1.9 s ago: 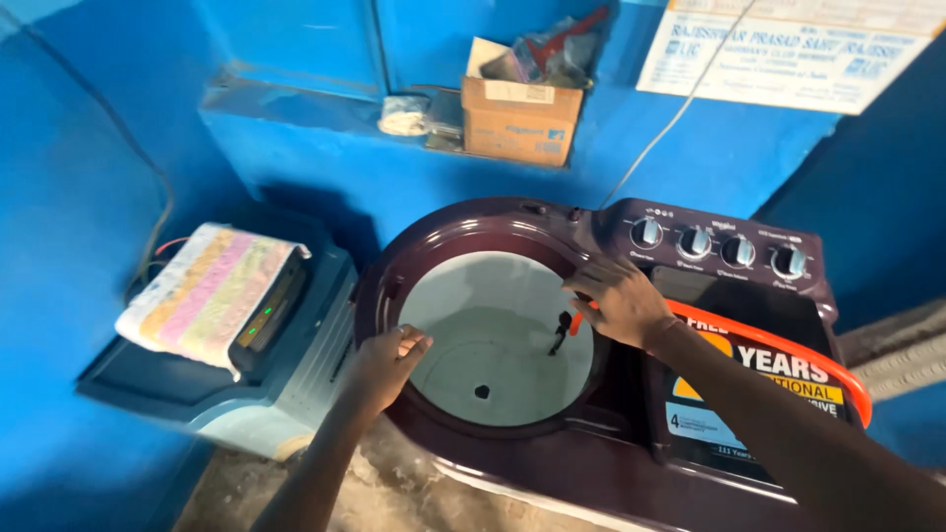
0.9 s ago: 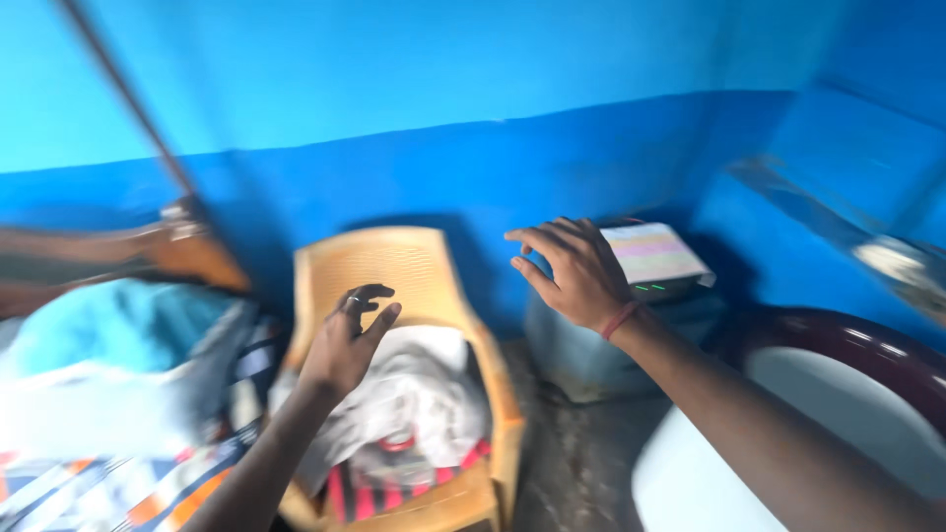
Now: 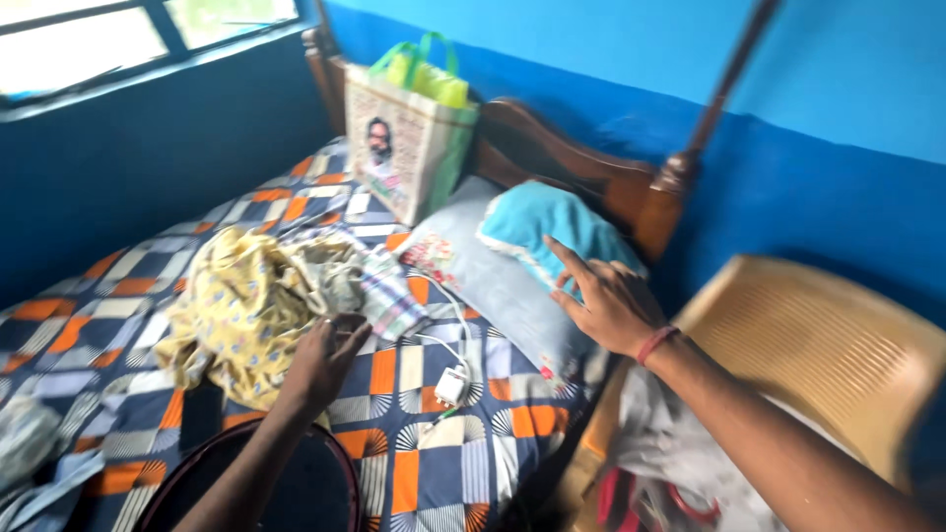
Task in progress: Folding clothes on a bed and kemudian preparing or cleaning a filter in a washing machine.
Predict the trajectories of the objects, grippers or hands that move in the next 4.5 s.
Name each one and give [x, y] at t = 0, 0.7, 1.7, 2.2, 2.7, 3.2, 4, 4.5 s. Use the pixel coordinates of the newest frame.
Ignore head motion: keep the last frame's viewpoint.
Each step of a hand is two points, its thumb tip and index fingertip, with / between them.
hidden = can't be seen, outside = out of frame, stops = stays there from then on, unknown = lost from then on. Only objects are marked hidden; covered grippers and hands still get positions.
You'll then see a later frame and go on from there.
round dark maroon washing machine lid: [254, 495] [254, 495] outside outside outside outside outside outside
left hand: [366, 328]/[359, 324] outside outside outside outside outside outside outside
right hand: [555, 296]/[546, 235] [396, 378]/[397, 360] outside/[366, 509] outside/[287, 480] outside outside outside outside

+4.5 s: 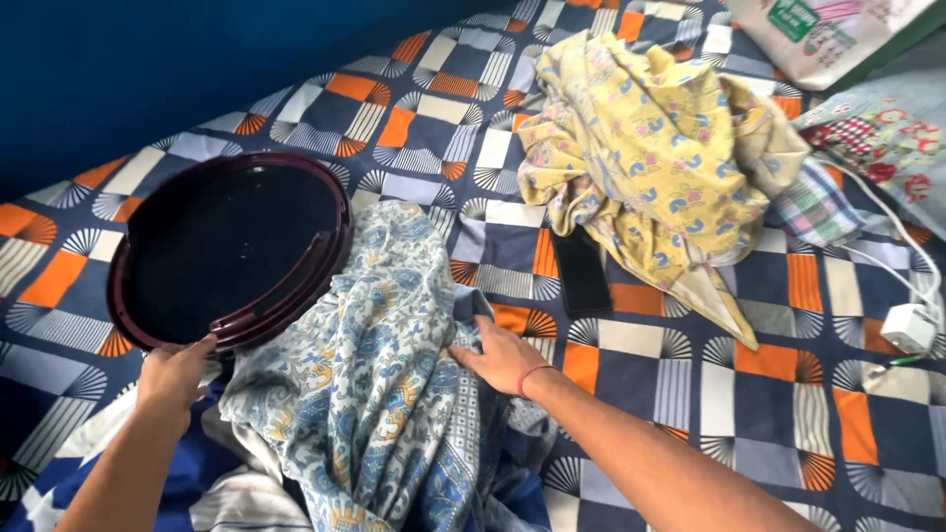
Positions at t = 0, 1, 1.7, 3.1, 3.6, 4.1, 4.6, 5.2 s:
round dark maroon washing machine lid: [232, 251] [298, 318] hidden hidden hidden hidden hidden hidden
yellow patterned bedsheet: [650, 155] [650, 155] [650, 155] [645, 130] [718, 195] [836, 334] [781, 350] [745, 317]
left hand: [211, 338]/[198, 346] [547, 262]/[514, 239] [734, 227]/[705, 217] [689, 204]/[661, 198] [903, 385]/[873, 325] [723, 310]/[717, 296] [745, 207]/[729, 196] [706, 267]/[726, 268]
right hand: [452, 350]/[478, 318] [931, 343]/[891, 328] outside [780, 255]/[798, 250] outside/[944, 331] outside outside [786, 407]/[789, 385]

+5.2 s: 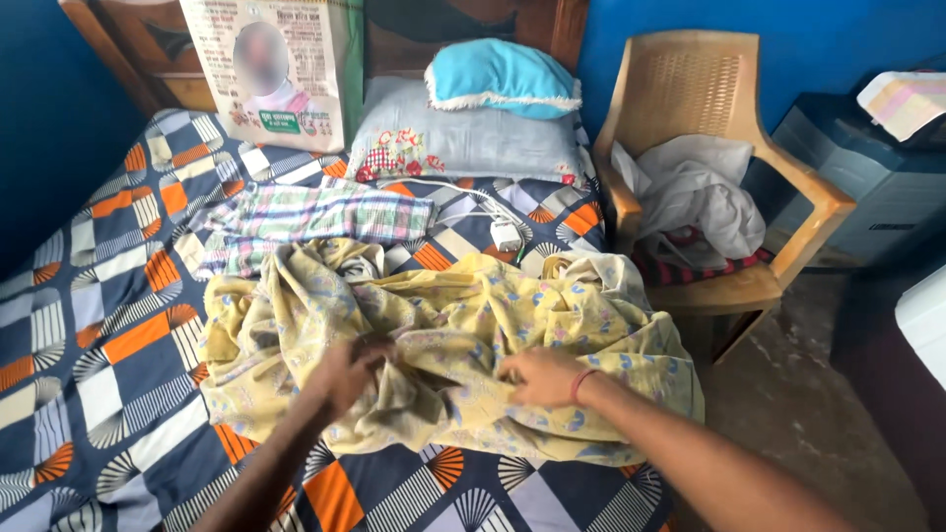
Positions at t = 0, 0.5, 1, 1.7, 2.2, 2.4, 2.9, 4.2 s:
yellow patterned bedsheet: [443, 355] [437, 336] [434, 353] [482, 386] [536, 440] [539, 449] [596, 489] [586, 477]
left hand: [377, 364]/[392, 346] [408, 317]/[382, 295] [359, 297]/[355, 274] [353, 266]/[334, 252] [512, 235]/[511, 238] [549, 198]/[548, 188] [627, 276]/[589, 235] [656, 207]/[614, 191]
right hand: [510, 401]/[502, 379] [518, 292]/[522, 265] [532, 337]/[527, 287] [667, 239]/[696, 213] [769, 227]/[753, 193] [703, 290]/[691, 214] [746, 217]/[757, 197] [637, 227]/[663, 225]

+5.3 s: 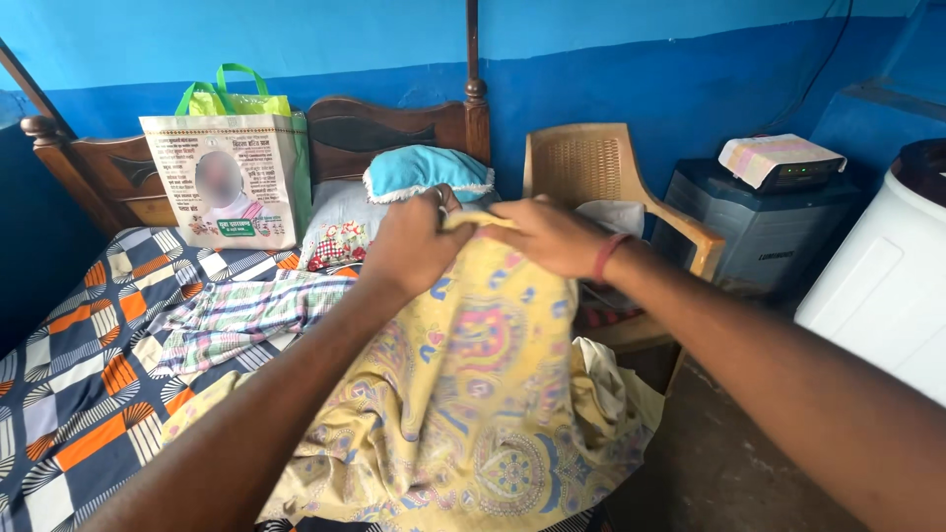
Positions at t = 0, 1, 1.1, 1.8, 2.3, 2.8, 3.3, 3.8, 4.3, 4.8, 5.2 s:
yellow patterned bedsheet: [466, 384] [447, 399] [453, 394] [471, 393] [451, 410] [469, 404] [475, 387] [462, 371] [475, 375] [490, 390] [488, 401]
left hand: [467, 216]/[452, 216] [392, 268]/[377, 262] [440, 242]/[425, 229] [445, 336]/[427, 318] [365, 330]/[334, 317] [484, 275]/[454, 255] [389, 300]/[355, 291] [371, 246]/[354, 238] [376, 289]/[339, 271] [479, 250]/[460, 226] [499, 264]/[449, 219]
right hand: [482, 232]/[500, 234] [573, 243]/[557, 212] [508, 262]/[504, 212] [590, 223]/[595, 213] [620, 270]/[620, 246] [507, 254]/[521, 244] [589, 241]/[580, 233] [556, 242]/[543, 213] [549, 226]/[561, 208] [524, 224]/[509, 203] [485, 250]/[475, 209]

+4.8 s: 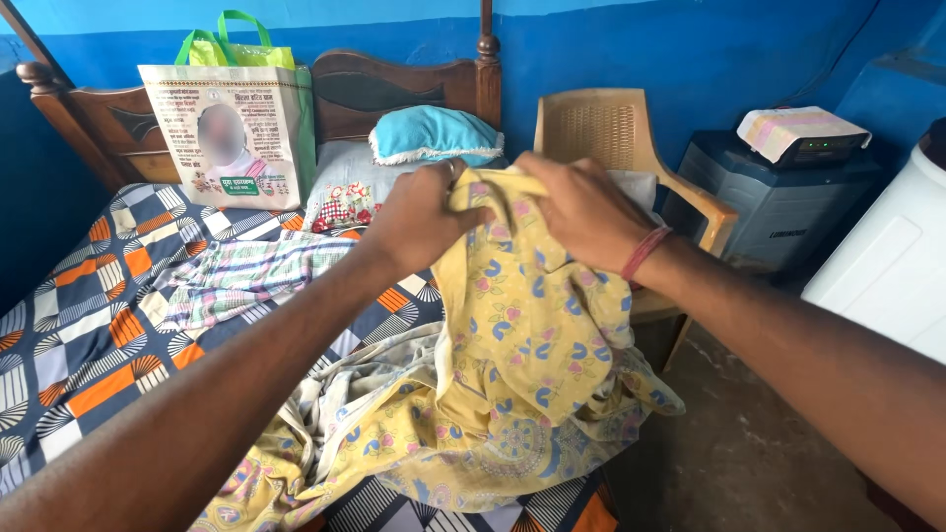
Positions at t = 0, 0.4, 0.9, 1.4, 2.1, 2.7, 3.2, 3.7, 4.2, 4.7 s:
yellow patterned bedsheet: [495, 362] [492, 372] [453, 365] [432, 398] [428, 400] [474, 184] [469, 305] [493, 318] [526, 299] [616, 296]
left hand: [488, 217]/[470, 190] [508, 233]/[457, 183] [303, 239]/[278, 242] [379, 395]/[369, 358] [386, 387]/[382, 376] [347, 214]/[324, 164] [306, 266]/[299, 262] [369, 253]/[357, 266] [561, 238]/[544, 208] [529, 286]/[522, 283]
right hand: [538, 190]/[523, 167] [495, 217]/[486, 172] [567, 278]/[567, 272] [529, 349]/[517, 291] [525, 369]/[501, 340] [543, 148]/[528, 112] [635, 216]/[622, 200] [691, 267]/[694, 238] [579, 216]/[575, 214] [842, 152]/[850, 146]

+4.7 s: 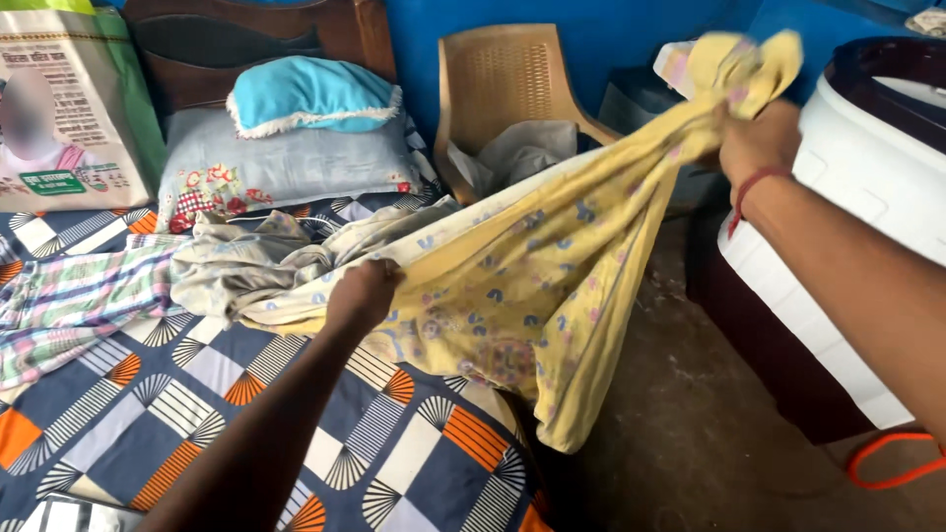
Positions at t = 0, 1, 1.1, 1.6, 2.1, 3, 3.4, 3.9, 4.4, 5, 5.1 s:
yellow patterned bedsheet: [495, 281] [550, 296] [558, 293] [544, 285] [455, 292] [435, 273] [460, 267] [449, 281] [473, 287] [514, 266] [513, 269]
left hand: [401, 277]/[395, 273] [617, 221]/[596, 222] [608, 221]/[583, 225] [502, 233]/[485, 233] [512, 214]/[515, 205] [393, 227]/[389, 224] [386, 235]/[371, 230] [472, 183]/[457, 184] [471, 231]/[453, 225] [482, 253]/[456, 257] [457, 262]/[445, 260]
right hand: [715, 104]/[723, 96] [676, 194]/[675, 194] [697, 186]/[690, 185] [764, 186]/[758, 192] [528, 226]/[527, 214] [513, 147]/[512, 153] [673, 119]/[672, 124] [529, 224]/[523, 209] [560, 199]/[543, 208] [654, 130]/[664, 117] [625, 141]/[643, 122]

